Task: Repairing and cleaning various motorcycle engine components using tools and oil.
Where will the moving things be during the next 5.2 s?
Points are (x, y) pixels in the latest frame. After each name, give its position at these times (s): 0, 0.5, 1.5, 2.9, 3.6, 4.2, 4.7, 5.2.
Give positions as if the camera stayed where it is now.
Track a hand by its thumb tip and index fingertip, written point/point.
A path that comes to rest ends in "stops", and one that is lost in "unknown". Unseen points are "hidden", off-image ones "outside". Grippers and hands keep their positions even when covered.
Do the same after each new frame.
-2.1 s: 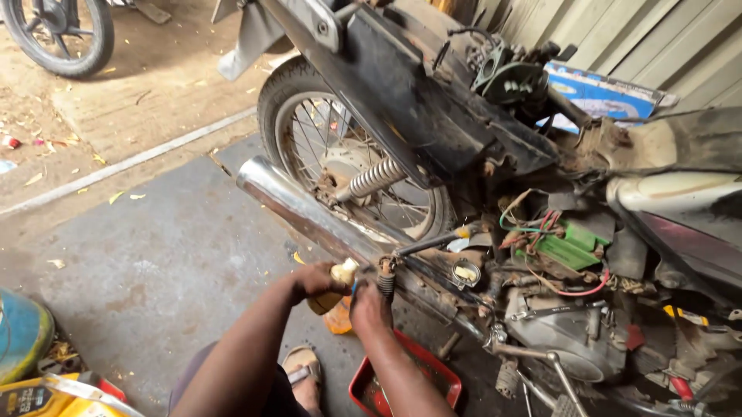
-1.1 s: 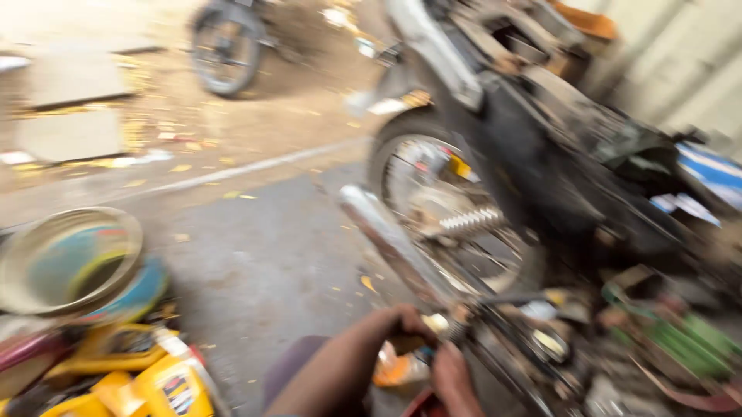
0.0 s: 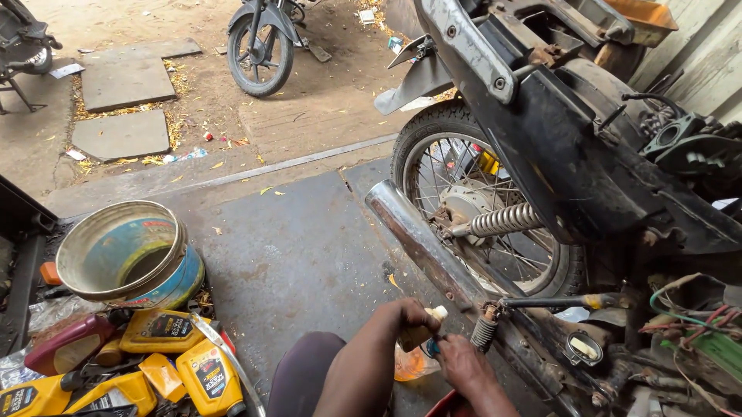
cream squeeze bottle: (420, 330) (416, 331) (430, 329) (537, 390) (511, 386) (504, 386) stops
clear plastic bottle with blue handle: (412, 361) (412, 361) (412, 361) outside outside outside outside outside
light blue bottle cap: (431, 346) (439, 343) (462, 414) hidden hidden hidden hidden hidden
left hand: (435, 331)/(428, 331) (434, 329)/(426, 330) (448, 324)/(441, 329) (532, 413)/(566, 383) (494, 393)/(534, 377) (486, 391)/(522, 374) stops
right hand: (439, 355)/(443, 349) (438, 350)/(446, 338) (470, 376)/(465, 386) outside outside outside outside outside

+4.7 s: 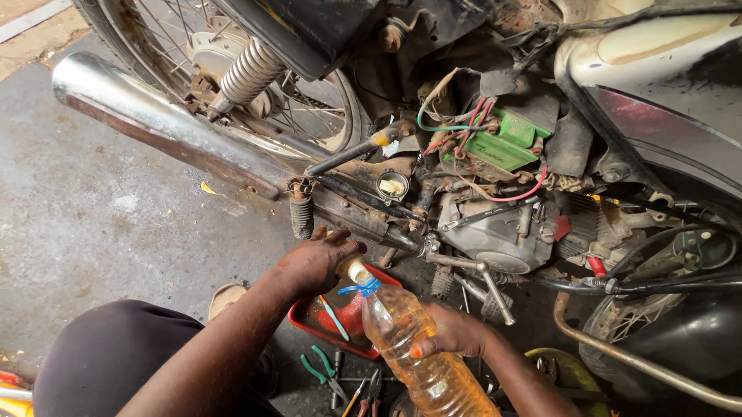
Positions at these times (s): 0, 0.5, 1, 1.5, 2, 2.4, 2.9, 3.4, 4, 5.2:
cream squeeze bottle: (349, 266) (350, 268) (351, 269) (351, 270) (351, 271) (351, 271) (351, 272) (350, 271) (350, 270) (256, 192)
clear plastic bottle with blue handle: (422, 353) (423, 354) (424, 355) (426, 355) (426, 356) (425, 356) (425, 356) (425, 356) (425, 356) (255, 277)
left hand: (336, 280)/(361, 249) (335, 276)/(360, 248) (335, 277)/(361, 250) (340, 278)/(362, 251) (335, 277)/(361, 253) (336, 278)/(360, 254) (333, 278)/(360, 255) (333, 278)/(361, 255) (337, 282)/(359, 256) (262, 220)/(264, 165)
right hand: (417, 354)/(393, 320) (415, 354)/(399, 323) (416, 353)/(406, 320) (415, 353)/(403, 325) (414, 352)/(405, 323) (415, 352)/(404, 325) (415, 351)/(402, 324) (415, 350)/(403, 323) (414, 353)/(400, 323) (237, 297)/(265, 250)

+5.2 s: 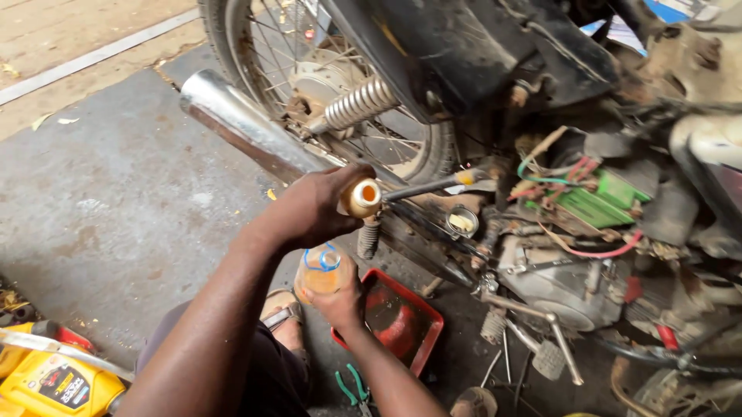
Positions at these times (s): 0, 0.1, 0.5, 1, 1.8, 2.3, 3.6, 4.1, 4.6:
cream squeeze bottle: (361, 198) (356, 198) (356, 197) (361, 193) (367, 196) (368, 198) (376, 204) (379, 210) (419, 254)
light blue bottle cap: hidden hidden hidden (365, 275) (338, 253) (336, 254) (345, 248) (364, 254) (364, 254)
left hand: (361, 225)/(372, 175) (356, 224)/(367, 172) (354, 223)/(366, 171) (360, 220)/(373, 171) (361, 221)/(377, 172) (364, 224)/(379, 174) (371, 231)/(389, 181) (374, 236)/(390, 190) (410, 277)/(433, 233)
right hand: (304, 292)/(335, 253) (303, 288)/(337, 253) (332, 291)/(357, 266) (365, 276)/(362, 269) (345, 256)/(343, 238) (332, 259)/(343, 244) (330, 252)/(341, 239) (357, 282)/(368, 264) (423, 364)/(437, 351)

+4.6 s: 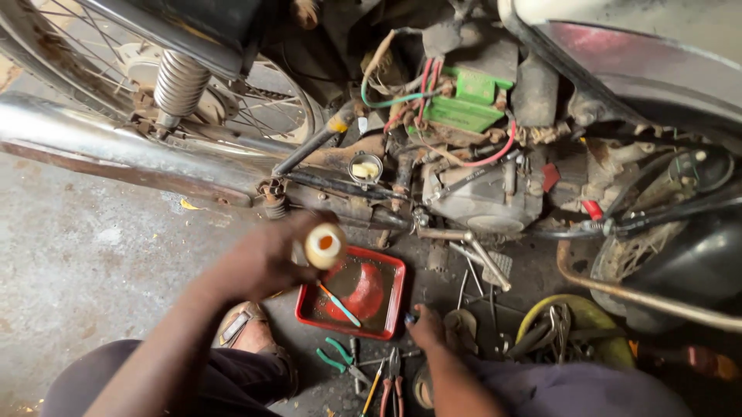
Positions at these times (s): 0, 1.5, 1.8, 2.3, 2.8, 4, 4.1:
cream squeeze bottle: (322, 247) (399, 311) (398, 310) (398, 309) (399, 317) (408, 330) (410, 331)
dark blue nozzle cap: (410, 319) hidden hidden (423, 310) hidden (423, 324) (424, 321)
left hand: (321, 274)/(329, 219) (401, 330)/(407, 274) (399, 331)/(401, 273) (393, 331)/(399, 275) (402, 336)/(400, 289) (406, 352)/(412, 297) (409, 355)/(415, 297)
right hand: (407, 324)/(416, 307) (428, 322)/(417, 300) (416, 312)/(441, 305) (415, 321)/(426, 297) (409, 313)/(428, 308) (413, 338)/(432, 323) (415, 338)/(432, 323)

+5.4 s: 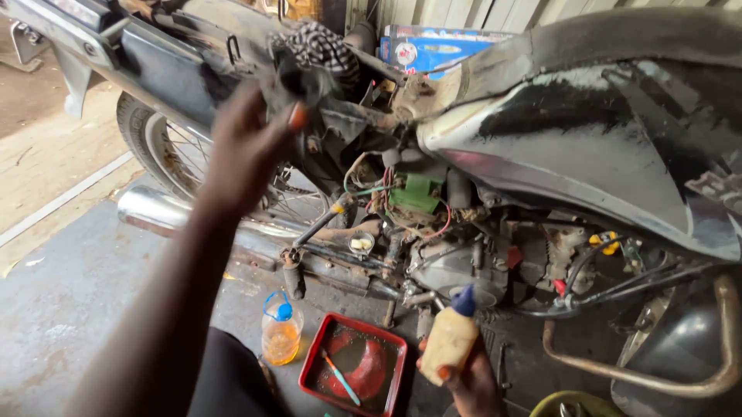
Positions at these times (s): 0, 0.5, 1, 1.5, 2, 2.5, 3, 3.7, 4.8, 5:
cream squeeze bottle: (449, 344) (420, 351) (380, 362) (385, 364) (372, 373) (413, 399) (421, 397) (408, 383) stops
dark blue nozzle cap: (465, 301) (387, 323) (339, 342) (344, 345) (355, 339) (416, 380) (430, 398) (418, 382) (418, 382) hidden
grey metal carburetor: (296, 87) (317, 319) (320, 315) (321, 315) (338, 318) (369, 345) (354, 321) (343, 309) (337, 321) (338, 319)
left hand: (304, 121)/(293, 99) (302, 299)/(328, 295) (327, 310)/(320, 304) (329, 312)/(320, 303) (337, 307)/(336, 302) (370, 356)/(364, 309) (360, 324)/(355, 302) (351, 300)/(352, 295) (339, 309)/(343, 305) (339, 308)/(342, 309)
right hand: (441, 371)/(444, 319) (439, 376)/(442, 335) (387, 386)/(402, 350) (390, 388)/(407, 352) (381, 384)/(389, 355) (406, 411)/(419, 382) (410, 409)/(426, 393) (525, 271)/(523, 276) (424, 356)/(430, 336) (422, 354)/(419, 340)

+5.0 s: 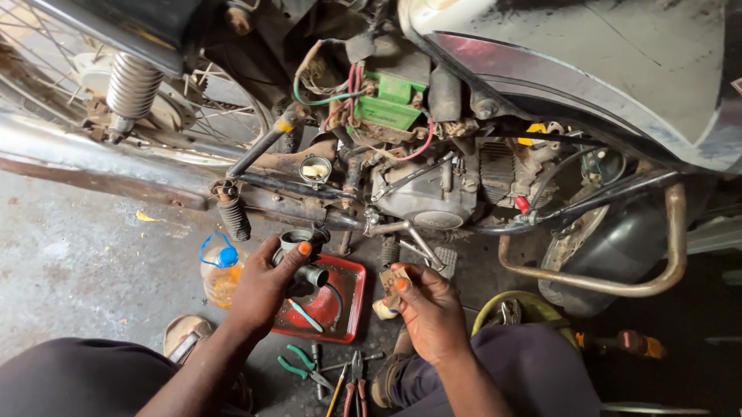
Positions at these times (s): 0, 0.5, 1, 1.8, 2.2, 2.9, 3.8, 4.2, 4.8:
grey metal carburetor: (303, 257) (306, 258) (320, 272) (319, 277) (312, 283) stops
small tan piece of sandpaper: (393, 284) (383, 287) (367, 298) (346, 300) (370, 269) (352, 294) (339, 290) hidden hidden
left hand: (305, 247)/(307, 247) (309, 247)/(310, 251) (322, 257)/(325, 261) (322, 257)/(328, 264) (314, 258)/(322, 260) (313, 254)/(319, 258) (325, 256)/(305, 258) stops
right hand: (404, 283)/(399, 268) (388, 289)/(383, 280) (377, 293)/(376, 282) (360, 296)/(361, 289) (374, 302)/(373, 269) (357, 308)/(349, 295) (336, 318)/(336, 294) (341, 309)/(346, 293) (334, 312)/(336, 296)

